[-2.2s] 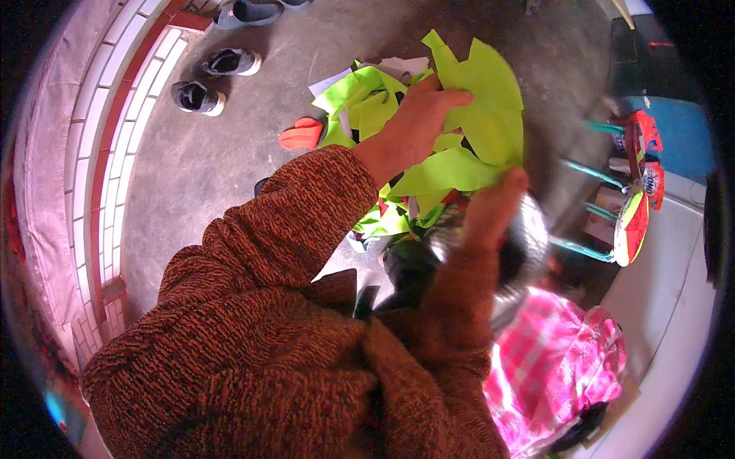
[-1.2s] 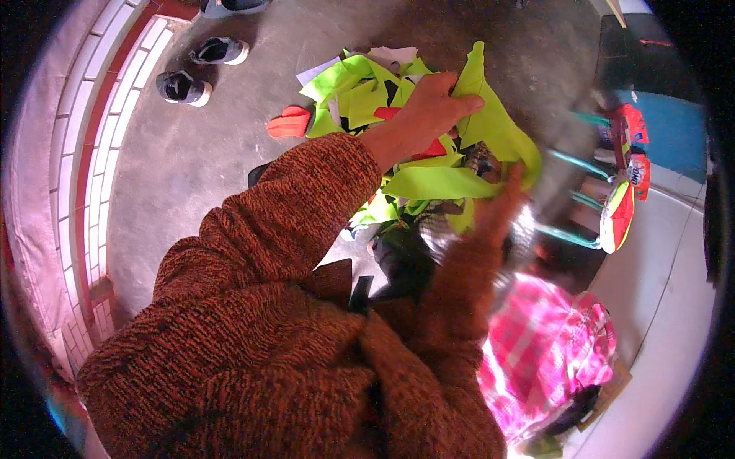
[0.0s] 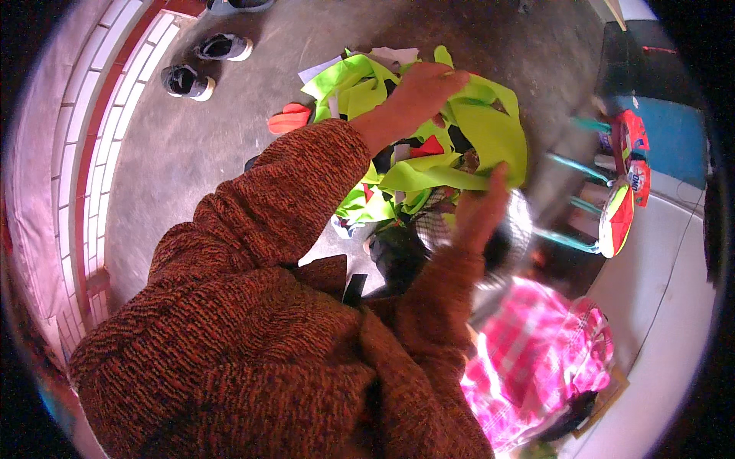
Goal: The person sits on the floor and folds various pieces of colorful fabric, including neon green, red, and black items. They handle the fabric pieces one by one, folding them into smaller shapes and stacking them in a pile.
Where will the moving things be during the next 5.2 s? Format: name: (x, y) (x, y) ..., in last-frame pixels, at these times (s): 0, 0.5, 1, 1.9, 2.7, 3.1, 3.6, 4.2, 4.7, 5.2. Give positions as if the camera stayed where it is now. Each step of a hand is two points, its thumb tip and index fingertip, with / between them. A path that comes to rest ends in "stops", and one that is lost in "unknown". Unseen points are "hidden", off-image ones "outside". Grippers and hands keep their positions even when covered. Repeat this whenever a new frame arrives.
long neon green fabric strip: (448, 174) (468, 174) (479, 167) (476, 152) (484, 111) (478, 159) (530, 158) (583, 261) hidden hidden
wide neon green fabric piece: (482, 115) (431, 82) (450, 131) (439, 146) (445, 126) (438, 96) (441, 87) (445, 95) (466, 116) (479, 140)
left hand: (464, 99)/(466, 87) (435, 54)/(431, 52) (447, 143)/(467, 122) (476, 134)/(478, 109) (480, 86)/(478, 75) (445, 54)/(440, 45) (445, 46)/(441, 41) (447, 48)/(444, 46) (471, 78)/(479, 74) (484, 133)/(507, 108)
right hand: (502, 166)/(497, 154) (514, 174)/(520, 148) (538, 185)/(534, 146) (469, 166)/(484, 148) (451, 157)/(456, 146) (497, 159)/(502, 152) (609, 200)/(602, 187) (645, 302)/(635, 292) (547, 205)/(543, 194) (502, 150)/(489, 126)

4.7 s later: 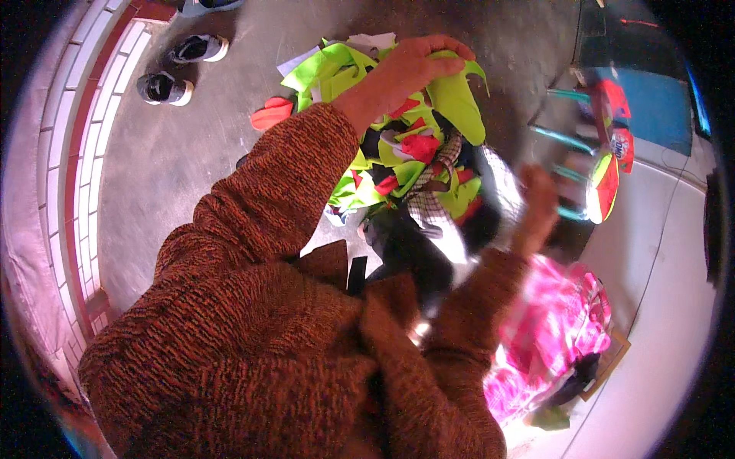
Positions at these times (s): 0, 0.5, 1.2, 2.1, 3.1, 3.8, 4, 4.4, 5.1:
wide neon green fabric piece: (457, 101) (470, 123) (468, 136) (464, 87) (481, 133) (474, 121) (485, 105) (480, 90) (459, 89)
left hand: (461, 65)/(467, 60) (476, 116)/(496, 92) (470, 128)/(479, 106) (456, 81)/(465, 45) (470, 142)/(481, 119) (475, 120)/(468, 100) (468, 89)/(461, 79) (436, 44)/(432, 44) (424, 26)/(419, 30)
right hand: (537, 180)/(532, 170) (492, 131)/(477, 108) (488, 136)/(499, 127) (505, 143)/(505, 138) (484, 135)/(480, 117) (469, 127)/(471, 117) (487, 129)/(492, 118) (513, 143)/(507, 129) (509, 141)/(495, 126)

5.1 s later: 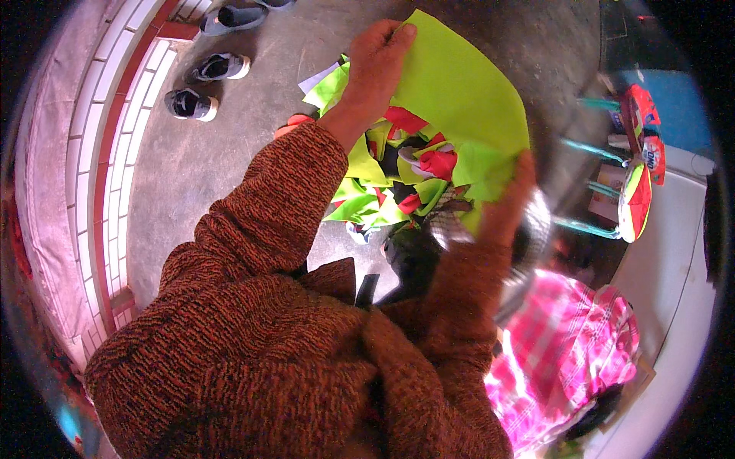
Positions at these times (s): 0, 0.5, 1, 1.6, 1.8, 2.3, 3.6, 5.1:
wide neon green fabric piece: (465, 98) (474, 149) (487, 143) (492, 229) hidden hidden hidden hidden
red fabric piece: (436, 162) (436, 162) (436, 162) (436, 162) (436, 162) (425, 163) (482, 140) (474, 159)
grey fabric piece: hidden hidden hidden (409, 157) (409, 157) (409, 157) (454, 77) (465, 109)
left hand: (415, 32)/(415, 38) (477, 128)/(479, 116) (472, 122)/(482, 117) (450, 63)/(453, 68) (446, 59)/(449, 64) (444, 61)/(448, 66) (472, 107)/(463, 101) (471, 114)/(464, 110)
right hand: (526, 152)/(511, 137) (512, 144)/(494, 127) (499, 151)/(512, 142) (524, 218)/(536, 213) (471, 177)/(485, 154) (444, 163)/(443, 149) (519, 142)/(526, 134) (502, 143)/(515, 135)

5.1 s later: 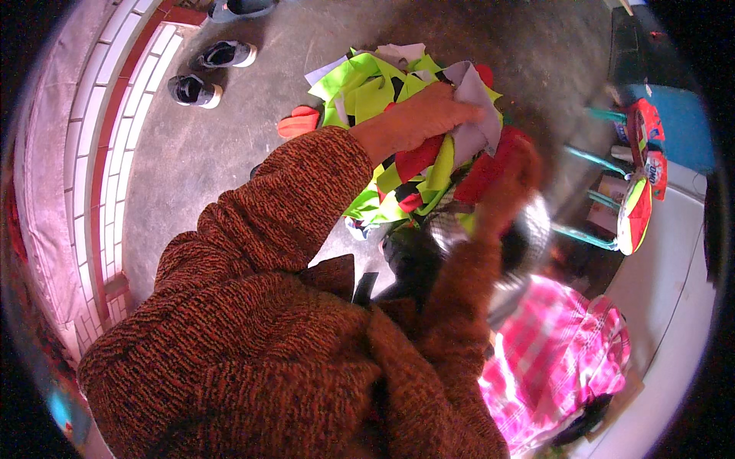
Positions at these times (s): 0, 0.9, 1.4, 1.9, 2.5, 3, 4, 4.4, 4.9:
red fabric piece: (491, 170) (470, 185) (477, 187) (494, 189) (463, 184) (457, 184) (473, 180) (464, 182) (448, 176)
grey fabric piece: (475, 112) (482, 113) (492, 136) (506, 155) (487, 147) (489, 153) hidden hidden hidden
small neon green fabric scraps: (439, 170) (436, 161) (433, 168) (460, 124) (464, 109) (500, 130) (481, 136) (469, 141) (431, 164)
left hand: (482, 118)/(474, 114) (487, 126)/(476, 124) (471, 156)/(475, 135) (475, 120)/(473, 99) (469, 92)/(481, 79) (483, 136)/(496, 131) (471, 95)/(470, 88) (466, 88)/(470, 74) (495, 124)/(497, 123)
right hand: (510, 150)/(523, 142) (475, 148)/(489, 135) (514, 157)/(507, 150) (539, 164)/(518, 146) (505, 148)/(523, 132) (505, 147)/(490, 137) (520, 153)/(518, 143) (503, 150)/(514, 135) (471, 144)/(484, 132)

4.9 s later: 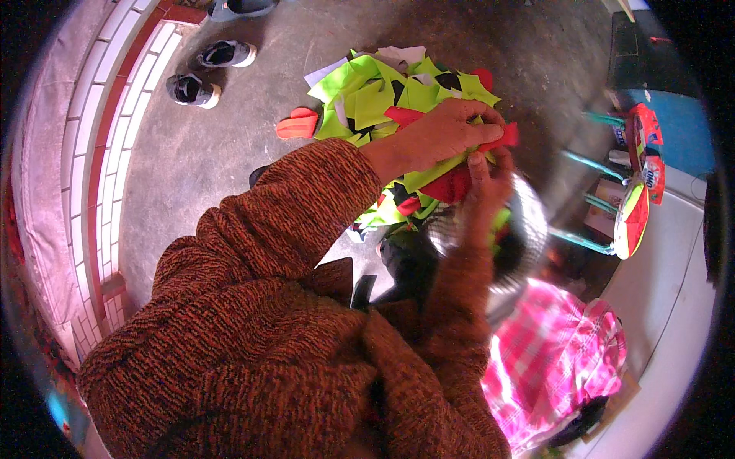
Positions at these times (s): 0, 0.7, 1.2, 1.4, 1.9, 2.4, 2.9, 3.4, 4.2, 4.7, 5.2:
red fabric piece: (450, 184) (469, 186) (478, 166) (468, 173) (463, 198) (521, 231) hidden hidden hidden hidden hidden
small neon green fabric scraps: (434, 172) (455, 172) (471, 116) (487, 128) (501, 166) (548, 200) (490, 197) (490, 197) hidden hidden hidden
black fabric piece: hidden hidden (418, 163) (418, 163) (418, 163) (418, 163) (418, 163) (418, 163) (477, 161) (470, 164) (459, 162)
pointed neon green fabric piece: hidden hidden hidden hidden hidden (449, 125) (449, 125) (449, 125) (501, 120) (488, 118) (498, 103)
left hand: (498, 132)/(499, 130) (494, 135)/(504, 137) (477, 91)/(495, 92) (492, 113)/(502, 110) (500, 125)/(505, 134) (448, 63)/(466, 78) (440, 42)/(459, 63) (435, 46)/(454, 62) (467, 90)/(472, 105) (492, 110)/(501, 118) (501, 117)/(512, 99)
right hand: (472, 151)/(485, 138) (502, 151)/(498, 136) (519, 157)/(505, 139) (514, 152)/(499, 135) (522, 165)/(511, 148) (569, 218)/(567, 204) (496, 205)/(505, 199) (431, 162)/(442, 130) (521, 160)/(530, 157) (459, 152)/(476, 138) (514, 160)/(507, 149)

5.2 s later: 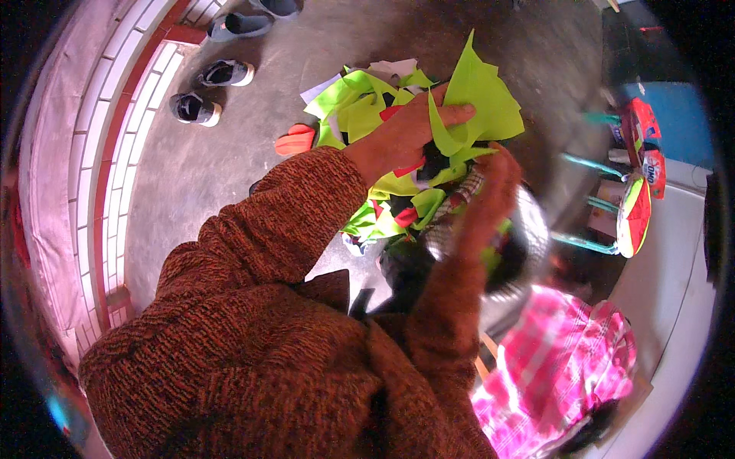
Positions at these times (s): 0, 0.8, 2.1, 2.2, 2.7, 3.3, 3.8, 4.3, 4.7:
black fabric piece: (434, 161) hidden hidden hidden (440, 160) (456, 143) (471, 128) (448, 126) (491, 140)
pointed neon green fabric piece: (477, 103) (484, 112) (472, 125) (473, 130) (492, 146) (489, 137) (505, 149) (494, 156) (476, 173)
left hand: (477, 114)/(489, 97) (484, 135)/(491, 130) (472, 115)/(479, 124) (471, 116)/(476, 123) (458, 110)/(460, 102) (470, 150)/(480, 120) (472, 156)/(494, 109) (456, 111)/(468, 82) (465, 163)/(489, 160)
right hand: (498, 158)/(491, 148) (469, 148)/(472, 153) (456, 158)/(474, 141) (461, 163)/(477, 142) (498, 177)/(518, 152) (465, 150)/(482, 133) (491, 161)/(500, 155) (507, 161)/(496, 149) (504, 157)/(485, 145)

